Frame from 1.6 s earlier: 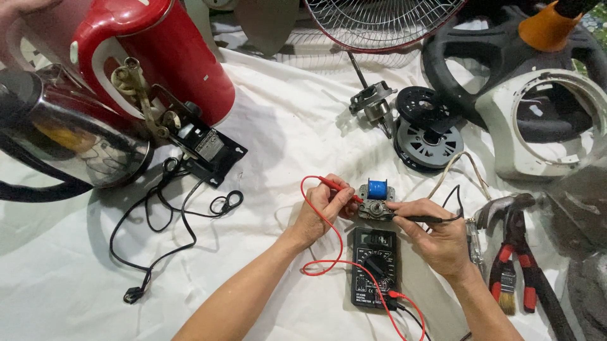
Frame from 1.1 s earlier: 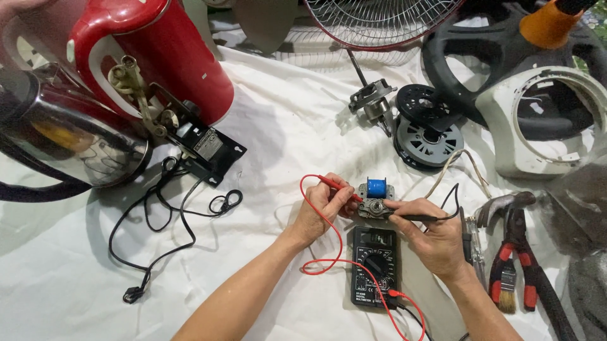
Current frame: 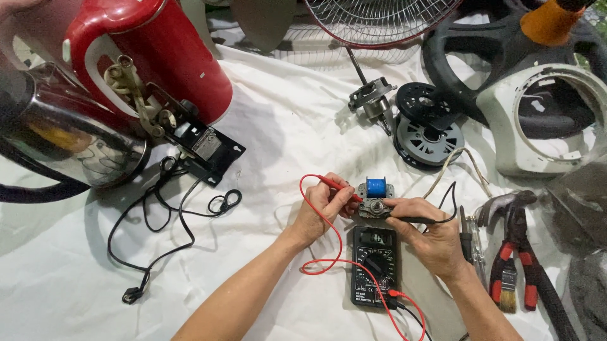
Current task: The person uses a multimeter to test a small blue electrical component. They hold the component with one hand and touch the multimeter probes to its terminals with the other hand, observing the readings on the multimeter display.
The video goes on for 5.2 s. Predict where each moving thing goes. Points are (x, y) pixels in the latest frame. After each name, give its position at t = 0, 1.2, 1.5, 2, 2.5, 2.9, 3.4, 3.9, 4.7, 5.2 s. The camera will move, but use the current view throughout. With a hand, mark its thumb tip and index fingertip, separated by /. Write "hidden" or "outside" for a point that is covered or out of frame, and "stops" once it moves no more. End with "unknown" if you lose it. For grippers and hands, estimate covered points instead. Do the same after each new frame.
black multimeter probe: (414, 220) (415, 213) (429, 183) (419, 183) stops
right hand: (388, 219)/(390, 216) (389, 214)/(390, 209) (410, 183)/(405, 187) (403, 182)/(400, 187) stops

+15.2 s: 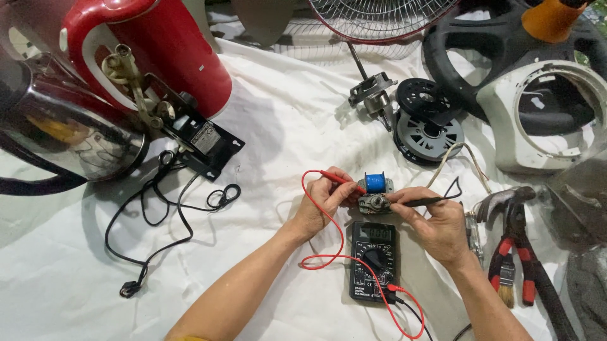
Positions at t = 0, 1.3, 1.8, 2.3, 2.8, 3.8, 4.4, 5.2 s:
black multimeter probe: (419, 202) (419, 204) (417, 198) (424, 185) (412, 181) (418, 176) stops
right hand: (389, 204)/(394, 205) (387, 208)/(393, 206) (392, 201)/(394, 200) (394, 189)/(394, 188) (386, 186)/(387, 187) (393, 180)/(394, 182) (394, 178)/(394, 182) (397, 182)/(395, 189)

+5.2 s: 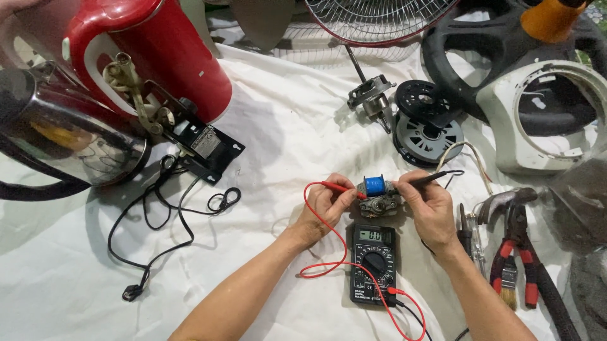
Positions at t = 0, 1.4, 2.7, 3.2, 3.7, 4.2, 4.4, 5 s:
small motor with blue coil: (377, 197) (376, 197) (375, 194) (375, 194) (368, 191) stops
red multimeter probe: (343, 189) (343, 188) (338, 183) (341, 200) (334, 181) stops
black multimeter probe: (422, 180) (419, 181) (441, 206) (429, 203) (420, 179) (416, 177) (408, 187) (409, 211)
left hand: (357, 191)/(353, 190) (360, 189)/(358, 189) (352, 180)/(350, 193) (355, 201)/(350, 210) (341, 173)/(343, 179) (343, 176)/(341, 184) (342, 173)/(343, 184) (344, 177)/(346, 188)
right hand: (397, 185)/(395, 191) (395, 187)/(394, 191) (421, 212)/(418, 213) (410, 207)/(407, 210) (399, 182)/(394, 185) (400, 179)/(400, 181) (386, 196)/(386, 194) (384, 211)/(385, 207)

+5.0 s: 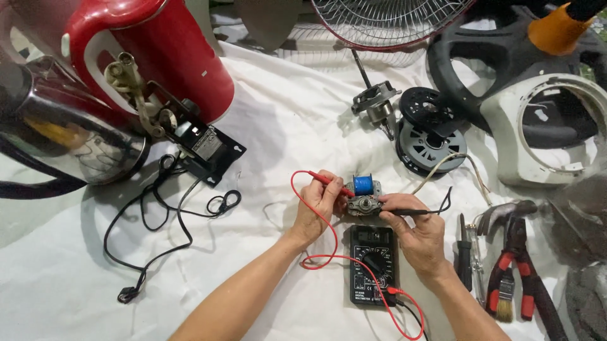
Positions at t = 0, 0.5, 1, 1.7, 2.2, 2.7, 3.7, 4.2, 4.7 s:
small motor with blue coil: (364, 196) (363, 196) (362, 197) (362, 197) (365, 199) (368, 202) (369, 204) (375, 216) (371, 213)
red multimeter probe: (332, 183) (331, 185) (331, 185) (332, 184) (332, 185) (335, 185) (335, 187) (341, 200) (335, 197)
black multimeter probe: (406, 212) (404, 209) (402, 208) (404, 206) (410, 204) (425, 197) (422, 193) (417, 194) (415, 196)
left hand: (342, 177)/(343, 189) (340, 178)/(342, 189) (341, 178)/(343, 189) (342, 178)/(343, 188) (342, 178)/(344, 189) (346, 178)/(346, 190) (343, 182)/(343, 191) (349, 194)/(351, 204) (346, 190)/(348, 201)
right hand: (381, 212)/(383, 209) (382, 208)/(382, 207) (379, 209)/(380, 207) (379, 208)/(380, 208) (386, 206)/(386, 207) (399, 198)/(394, 203) (413, 193)/(408, 192) (403, 195)/(398, 193) (395, 198)/(388, 201)

